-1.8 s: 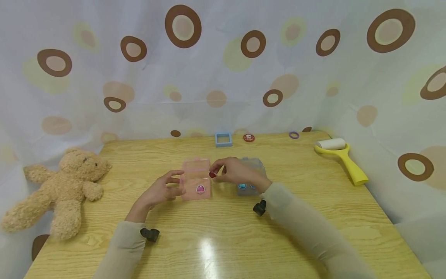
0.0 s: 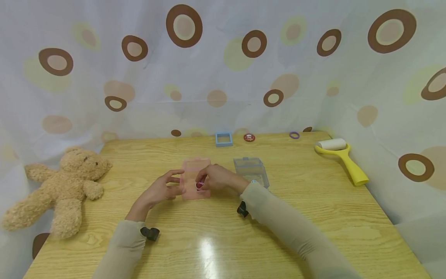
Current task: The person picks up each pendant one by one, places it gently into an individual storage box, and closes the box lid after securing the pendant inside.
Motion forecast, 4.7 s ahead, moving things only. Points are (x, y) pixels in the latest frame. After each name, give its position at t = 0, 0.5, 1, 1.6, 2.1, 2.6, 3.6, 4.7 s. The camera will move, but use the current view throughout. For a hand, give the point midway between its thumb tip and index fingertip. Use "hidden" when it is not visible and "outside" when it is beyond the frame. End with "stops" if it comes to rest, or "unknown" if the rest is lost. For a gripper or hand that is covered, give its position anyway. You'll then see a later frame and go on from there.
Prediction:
right hand: (205, 185) (206, 183) (208, 175) (212, 165) (212, 165) (213, 159) (213, 157) (212, 174)

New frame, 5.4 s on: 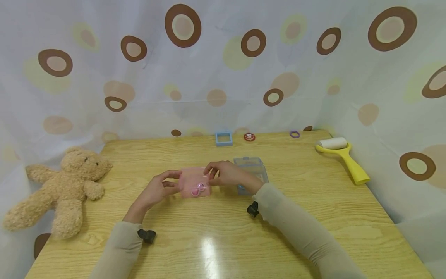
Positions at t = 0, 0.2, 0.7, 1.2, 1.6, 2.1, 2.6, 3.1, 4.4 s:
left hand: (188, 178) (187, 179) (187, 171) (199, 166) (213, 167) (233, 169) (245, 176) stops
right hand: (213, 177) (213, 177) (222, 168) (240, 160) (252, 154) (261, 155) (264, 157) (264, 158) (269, 148)

